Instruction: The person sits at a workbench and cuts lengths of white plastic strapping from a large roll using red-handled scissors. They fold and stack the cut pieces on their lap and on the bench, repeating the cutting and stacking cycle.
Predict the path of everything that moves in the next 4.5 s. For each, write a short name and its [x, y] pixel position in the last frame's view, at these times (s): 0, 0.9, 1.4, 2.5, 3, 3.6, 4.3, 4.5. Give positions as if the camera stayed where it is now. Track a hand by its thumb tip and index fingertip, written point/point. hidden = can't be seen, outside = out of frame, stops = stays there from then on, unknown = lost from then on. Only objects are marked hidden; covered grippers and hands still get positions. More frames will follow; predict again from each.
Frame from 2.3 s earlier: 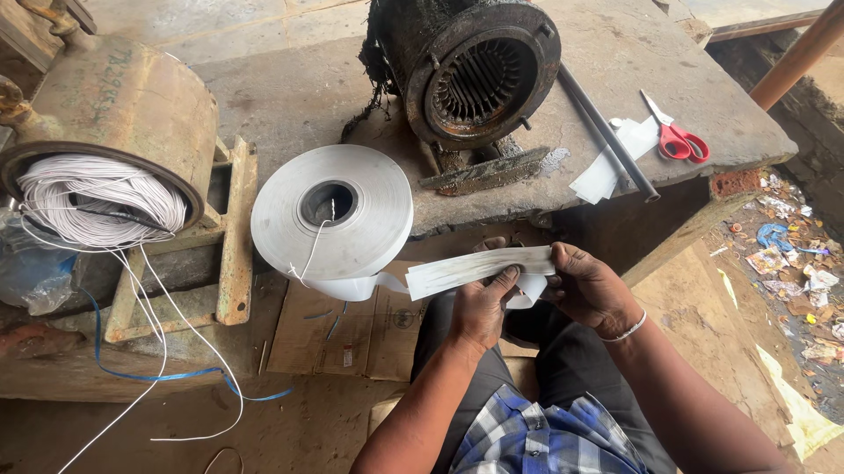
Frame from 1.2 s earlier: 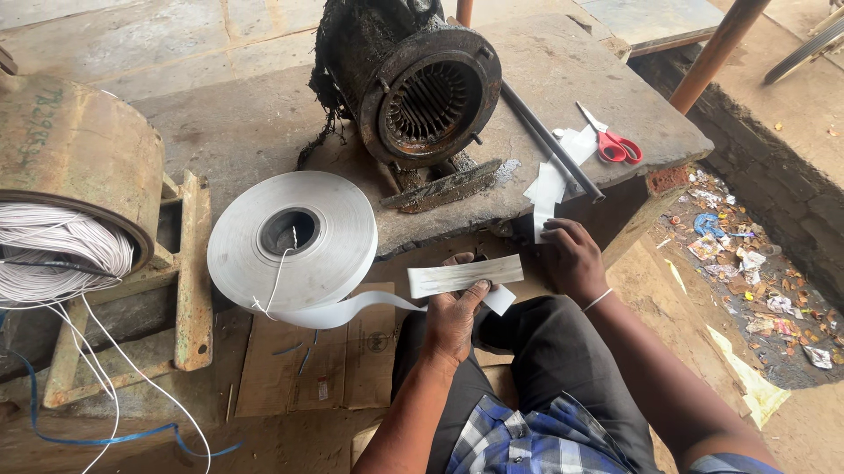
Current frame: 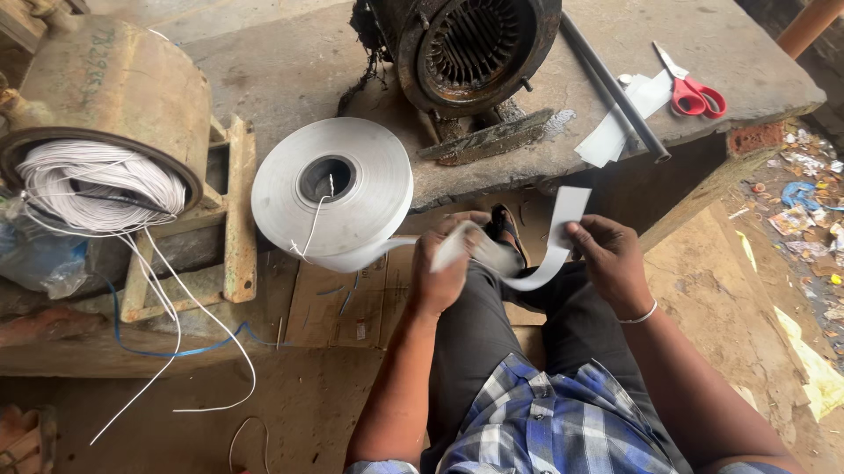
creased off-white template strip: [464, 242] [522, 224] [477, 196] [480, 250] [477, 249] [411, 270] [392, 257] [364, 249]
free end of white strapping roll: [522, 282] [414, 234] [399, 244] [390, 264] [380, 295] [403, 349] [382, 345] [432, 287]
left hand: [480, 233]/[490, 221] [526, 216]/[538, 210] [478, 193]/[488, 199] [493, 221]/[506, 226] [487, 239]/[493, 242] [333, 239]/[349, 234] [426, 272]/[429, 252] [415, 262]/[415, 241]
right hand: [567, 229]/[560, 235] [532, 235]/[536, 185] [468, 245]/[457, 203] [483, 259]/[480, 210] [480, 275]/[478, 220] [463, 283]/[465, 274] [443, 270]/[442, 267] [537, 178]/[522, 166]

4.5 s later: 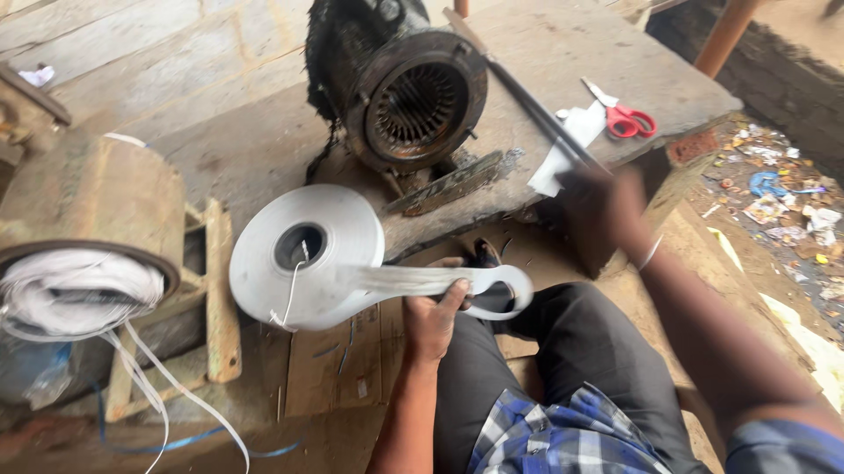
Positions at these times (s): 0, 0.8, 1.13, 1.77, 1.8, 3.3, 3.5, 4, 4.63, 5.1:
red-handled scissors: [620, 115] [647, 108] [510, 341] [476, 321] [476, 321] [512, 286] [609, 144] [626, 106] stops
creased off-white template strip: [409, 280] [391, 273] [382, 284] [401, 287] [402, 287] [423, 274] [413, 279] [433, 273] [446, 258] [461, 254]
free end of white strapping roll: [520, 290] [463, 243] [435, 263] [456, 285] [456, 284] [364, 286] stops
cut white plastic strip: hidden hidden hidden hidden hidden [511, 280] [523, 261] [553, 211] [594, 143] [573, 148]
left hand: [464, 284]/[458, 264] [434, 265]/[419, 249] [431, 264]/[418, 250] [449, 270]/[437, 257] [449, 270]/[438, 257] [457, 266]/[442, 250] [468, 264]/[452, 248] [483, 271]/[469, 248] [491, 265]/[463, 235] [490, 263]/[465, 231]
right hand: [568, 180]/[552, 172] [640, 126]/[637, 127] [559, 356]/[515, 361] [496, 340]/[477, 348] [496, 340]/[478, 348] [526, 317]/[511, 314] [610, 175]/[611, 184] [543, 209]/[538, 198] [605, 184]/[600, 175] [564, 190]/[558, 176]

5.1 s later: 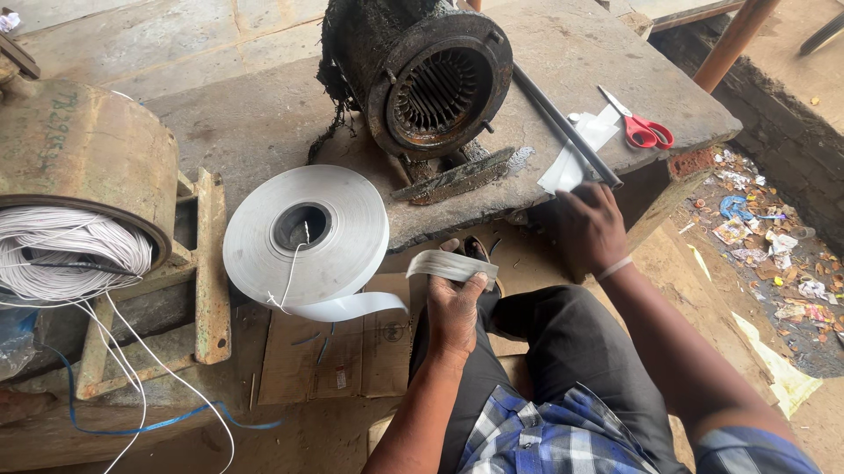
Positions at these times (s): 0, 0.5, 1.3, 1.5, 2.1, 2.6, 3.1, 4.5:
creased off-white template strip: [451, 266] [521, 273] [504, 296] [494, 293] [432, 302] [439, 298] [414, 307] [378, 329]
free end of white strapping roll: [369, 303] [369, 303] [398, 314] [445, 315] [437, 413] [379, 464] [283, 443] [413, 425]
left hand: [482, 278]/[458, 241] [528, 327]/[520, 305] [421, 306]/[416, 296] [452, 297]/[443, 293] [450, 352]/[438, 314] [427, 278]/[438, 268] [399, 270]/[424, 260] [304, 319]/[317, 298]
right hand: [562, 208]/[557, 193] [528, 280]/[521, 281] [507, 296]/[500, 299] [501, 301]/[486, 299] [453, 312]/[451, 307] [464, 313]/[465, 309] [461, 297]/[460, 279] [437, 323]/[432, 311]

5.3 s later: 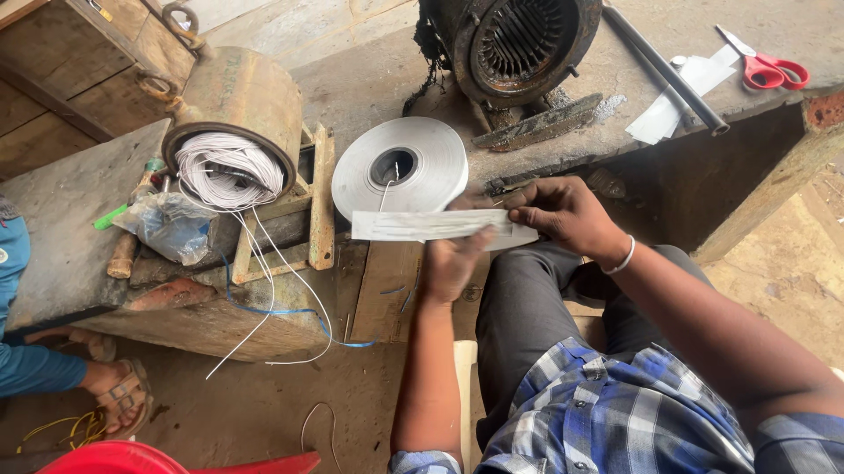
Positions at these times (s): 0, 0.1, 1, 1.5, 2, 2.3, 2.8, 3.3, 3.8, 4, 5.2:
red-handled scissors: [761, 65] [761, 65] [771, 52] [588, 258] [534, 263] [535, 261] [536, 259] [537, 262] [772, 64] [768, 57] [766, 60]
creased off-white template strip: [433, 225] [433, 224] [424, 229] [441, 221] [459, 220] [462, 226] [467, 223] [466, 222] [483, 241] [496, 230] [526, 225]
free end of white strapping roll: [517, 237] [522, 234] [494, 208] [501, 197] [522, 197] [526, 201] [529, 201] [529, 201] [455, 220] stops
cut white plastic strip: hidden hidden hidden hidden hidden hidden hidden hidden [513, 227] [538, 223] [673, 122]
left hand: [493, 222]/[484, 198] [504, 231]/[497, 206] [471, 213]/[457, 198] [476, 211]/[463, 195] [496, 208]/[484, 192] [503, 213]/[492, 197] [507, 213]/[495, 196] [505, 209]/[494, 194] [538, 219]/[529, 211] [549, 225]/[551, 222] [556, 231]/[556, 216]
right hand: [519, 216]/[513, 210] [514, 214]/[511, 209] [758, 66]/[796, 64] [627, 286]/[575, 283] [548, 290]/[528, 287] [547, 288]/[530, 282] [547, 287]/[531, 283] [548, 287]/[535, 288] [759, 77]/[789, 73] [762, 65]/[800, 54] [666, 154]/[694, 131]

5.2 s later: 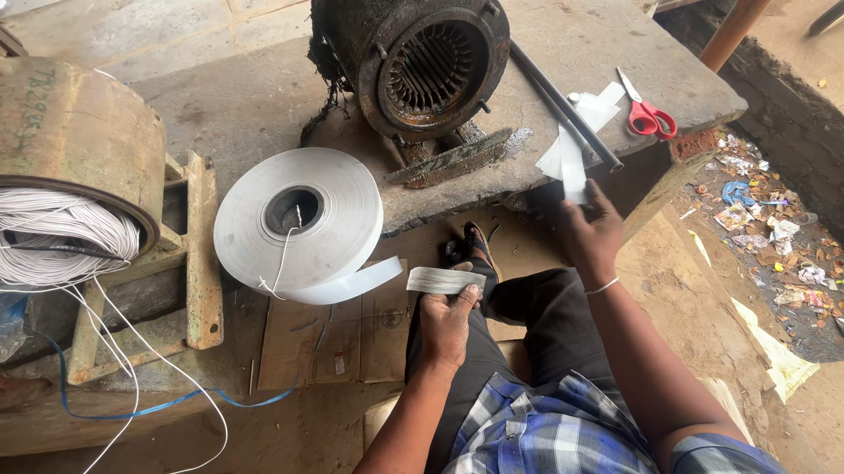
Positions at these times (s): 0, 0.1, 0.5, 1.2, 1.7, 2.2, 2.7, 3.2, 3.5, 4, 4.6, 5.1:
creased off-white template strip: [444, 280] [446, 282] [448, 284] [479, 287] [517, 319] [513, 310] [510, 312] [512, 314] [510, 315] [509, 318] [509, 318] [539, 308]
free end of white strapping roll: [359, 280] [359, 280] [359, 280] [359, 280] [359, 280] [359, 322] [337, 355] [216, 394] [199, 409] [157, 427] [124, 455] [454, 472]
cut white plastic strip: [572, 167] [569, 164] [572, 148] hidden hidden hidden hidden hidden hidden hidden hidden hidden
left hand: [476, 286]/[474, 268] [478, 288]/[475, 270] [484, 289]/[483, 272] [516, 332]/[502, 320] [256, 275]/[261, 270] [267, 268]/[272, 269] [274, 299]/[272, 285] [237, 313]/[235, 304] [241, 316]/[238, 306] [210, 328]/[201, 319] [169, 347]/[121, 350] [395, 374]/[389, 358]
right hand: [568, 199]/[590, 176] [558, 203]/[582, 175] [565, 171]/[569, 155] [503, 287]/[493, 270] [516, 303]/[508, 293] [513, 301]/[505, 290] [510, 303]/[502, 292] [509, 303]/[503, 292] [509, 305]/[502, 295] [509, 309]/[502, 298] [507, 309]/[501, 298] [545, 309]/[537, 300]

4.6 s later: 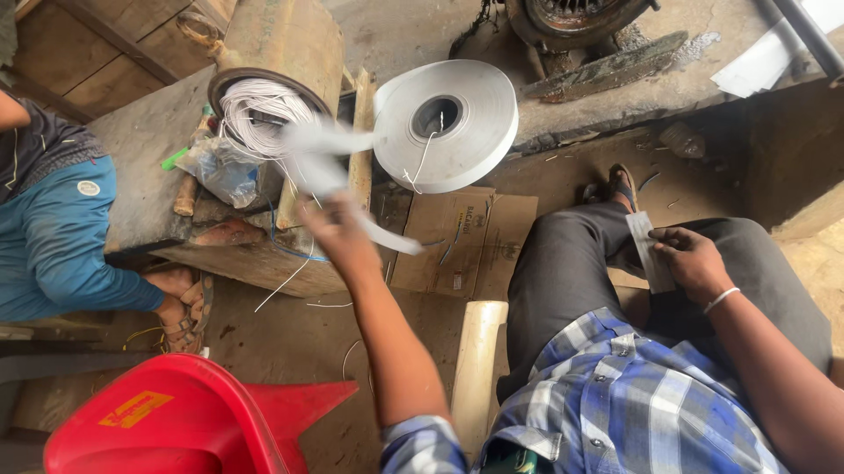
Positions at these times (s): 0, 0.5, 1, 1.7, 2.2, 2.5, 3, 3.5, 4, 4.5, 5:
creased off-white template strip: [649, 252] [690, 244] [636, 224] [616, 219] [600, 222] [596, 230] [597, 225] [563, 210] [556, 183] [535, 190] [536, 193]
free end of white strapping roll: [336, 191] [513, 226] [595, 180] [560, 159] [568, 162] [562, 167] [560, 162] [584, 183] [631, 233] [637, 205] [611, 188]
left hand: [347, 200]/[318, 198] [513, 247]/[510, 231] [623, 225]/[618, 224] [602, 170]/[621, 153] [618, 176]/[633, 180] [617, 189]/[630, 186] [592, 175]/[611, 184] [486, 172]/[502, 165] [618, 207]/[617, 173] [605, 198]/[602, 179] [575, 186]/[570, 173]
right hand: [648, 241]/[644, 229] [697, 245]/[690, 236] [642, 224]/[632, 220] [634, 237]/[640, 240] [650, 187]/[670, 143] [590, 223]/[615, 137] [606, 215]/[620, 155] [621, 225]/[615, 214] [640, 199]/[633, 190] [746, 115]/[738, 106] outside

